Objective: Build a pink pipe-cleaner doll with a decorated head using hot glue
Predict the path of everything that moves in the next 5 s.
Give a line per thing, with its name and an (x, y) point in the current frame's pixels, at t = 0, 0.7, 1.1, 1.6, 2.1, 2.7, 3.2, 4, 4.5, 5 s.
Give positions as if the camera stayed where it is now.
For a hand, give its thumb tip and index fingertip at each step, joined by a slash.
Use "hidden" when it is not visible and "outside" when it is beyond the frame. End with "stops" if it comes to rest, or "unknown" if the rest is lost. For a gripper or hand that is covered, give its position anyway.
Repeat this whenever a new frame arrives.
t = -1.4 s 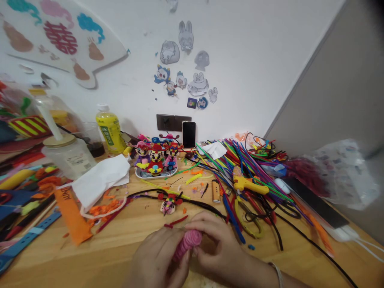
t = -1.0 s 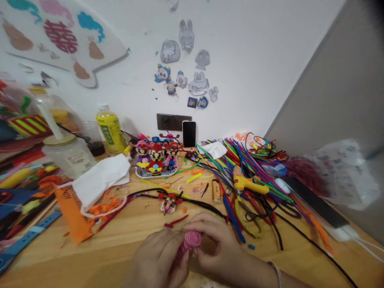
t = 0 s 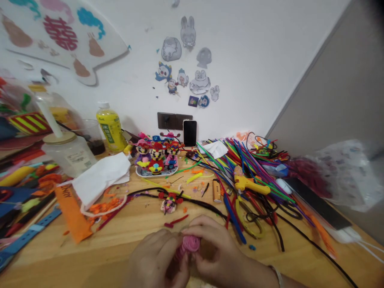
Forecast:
pink coiled pipe-cleaner doll body: (187, 246) (187, 244) (186, 242) (187, 243) (188, 241) (187, 230) (186, 226) (190, 241) stops
left hand: (182, 253)/(189, 245) (184, 250)/(192, 244) (186, 249)/(191, 248) (187, 248)/(190, 249) (188, 245)/(192, 250) (188, 243)/(192, 222) (187, 234)/(189, 218) (193, 243)/(190, 240) (195, 243)/(187, 246) (194, 243)/(187, 249)
right hand: (191, 254)/(179, 240) (193, 249)/(182, 239) (189, 248)/(181, 233) (190, 249)/(181, 234) (193, 248)/(182, 230) (195, 231)/(190, 211) (197, 228)/(193, 209) (192, 241)/(187, 219) (192, 242)/(187, 223) (190, 242)/(188, 227)

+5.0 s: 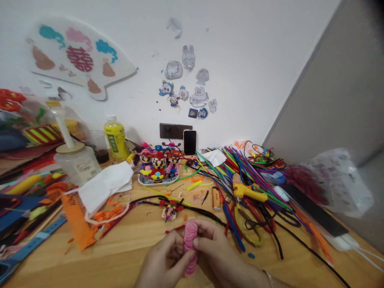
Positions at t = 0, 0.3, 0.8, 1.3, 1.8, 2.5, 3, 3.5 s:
pink coiled pipe-cleaner doll body: (191, 248) (192, 248) (190, 238) (187, 239) (189, 245) (189, 248) stops
left hand: (195, 250)/(188, 256) (195, 250)/(188, 255) (190, 244)/(184, 246) (188, 242)/(184, 221) (193, 251)/(191, 231) (196, 253)/(188, 240) (196, 253)/(188, 241) (197, 254)/(189, 245)
right hand: (190, 248)/(188, 233) (192, 246)/(190, 231) (218, 205)/(214, 206) (214, 207)/(218, 221) (195, 241)/(191, 225) (195, 243)/(193, 243) (196, 243)/(194, 249) (194, 242)/(194, 248)

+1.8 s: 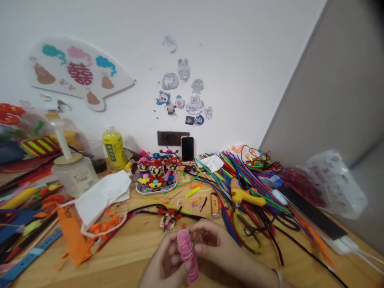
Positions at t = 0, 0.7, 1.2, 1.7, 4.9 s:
left hand: (191, 261)/(189, 240) (195, 263)/(187, 250) (195, 263)/(187, 251) (196, 265)/(187, 256) (190, 261)/(186, 260)
right hand: (194, 251)/(189, 234) (193, 252)/(191, 253) (195, 252)/(192, 259) (193, 251)/(192, 258) (195, 260)/(194, 269)

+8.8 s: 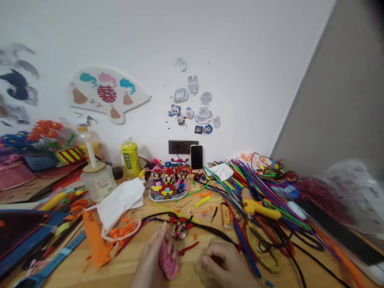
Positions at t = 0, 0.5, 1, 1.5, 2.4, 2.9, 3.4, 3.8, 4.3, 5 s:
pink coiled pipe-cleaner doll body: (168, 258) (160, 248) (160, 237) (163, 241) (161, 247) (163, 251) (169, 252) (174, 255) (177, 251) (181, 245)
decorated doll head with red headdress: (180, 229) (180, 229) (180, 225) (171, 203) (165, 215) (165, 221) (192, 243) (204, 249) stops
yellow hot glue gun: (258, 208) (258, 208) (258, 208) (258, 208) (258, 208) (258, 208) (258, 208) (258, 208) (254, 198) (234, 227)
left hand: (169, 224)/(171, 244) (169, 221)/(164, 239) (162, 214)/(166, 223) (166, 216)/(172, 236) (163, 216)/(169, 234) (162, 218)/(170, 239) (182, 230)/(178, 239) (182, 238)/(175, 247) unknown
right hand: (204, 258)/(210, 272) (206, 251)/(196, 242) (179, 234)/(182, 222) (173, 204)/(177, 196) (168, 215)/(170, 207) (167, 222)/(169, 212) (194, 234)/(193, 231) (232, 213)/(228, 207) (260, 205)/(258, 200) (231, 238)/(226, 233)

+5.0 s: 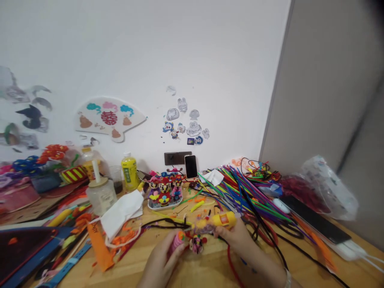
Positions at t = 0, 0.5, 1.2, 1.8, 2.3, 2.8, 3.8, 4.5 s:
pink coiled pipe-cleaner doll body: (176, 243) (176, 248) (177, 247) (177, 246) (176, 244) (177, 243) (167, 232) (176, 239)
decorated doll head with red headdress: (197, 242) (197, 242) (197, 242) (197, 242) (197, 242) (197, 242) (197, 242) (202, 235)
yellow hot glue gun: (218, 220) (216, 224) (215, 226) (214, 227) (215, 226) (216, 224) (224, 217) (233, 216)
left hand: (184, 243)/(186, 235) (185, 247)/(187, 236) (184, 247)/(186, 236) (185, 248)/(186, 237) (183, 246)/(184, 236) (182, 245)/(185, 236) (170, 230)/(175, 229) (179, 238)/(182, 232)
right hand: (215, 228)/(214, 228) (211, 230)/(207, 220) unknown

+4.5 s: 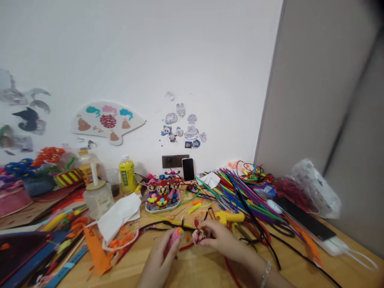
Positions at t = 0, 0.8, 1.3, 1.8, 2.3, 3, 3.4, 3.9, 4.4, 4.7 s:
pink coiled pipe-cleaner doll body: (174, 239) (183, 249) (183, 249) (183, 249) (184, 249) stops
left hand: (178, 238)/(180, 233) (188, 250)/(192, 240) (188, 252)/(190, 242) (188, 252)/(190, 242) (188, 253)/(190, 244) (187, 253)/(191, 247) (186, 251)/(190, 245) (187, 252)/(187, 248) (187, 257)/(187, 248) (187, 252)/(188, 246)
right hand: (198, 250)/(197, 236) (196, 235)/(197, 225) (194, 242)/(196, 225) (195, 244)/(194, 226) (195, 244)/(192, 228) (195, 240)/(191, 230) (195, 240)/(190, 230) (195, 241)/(191, 230) (195, 246)/(191, 233) (196, 241)/(191, 228)

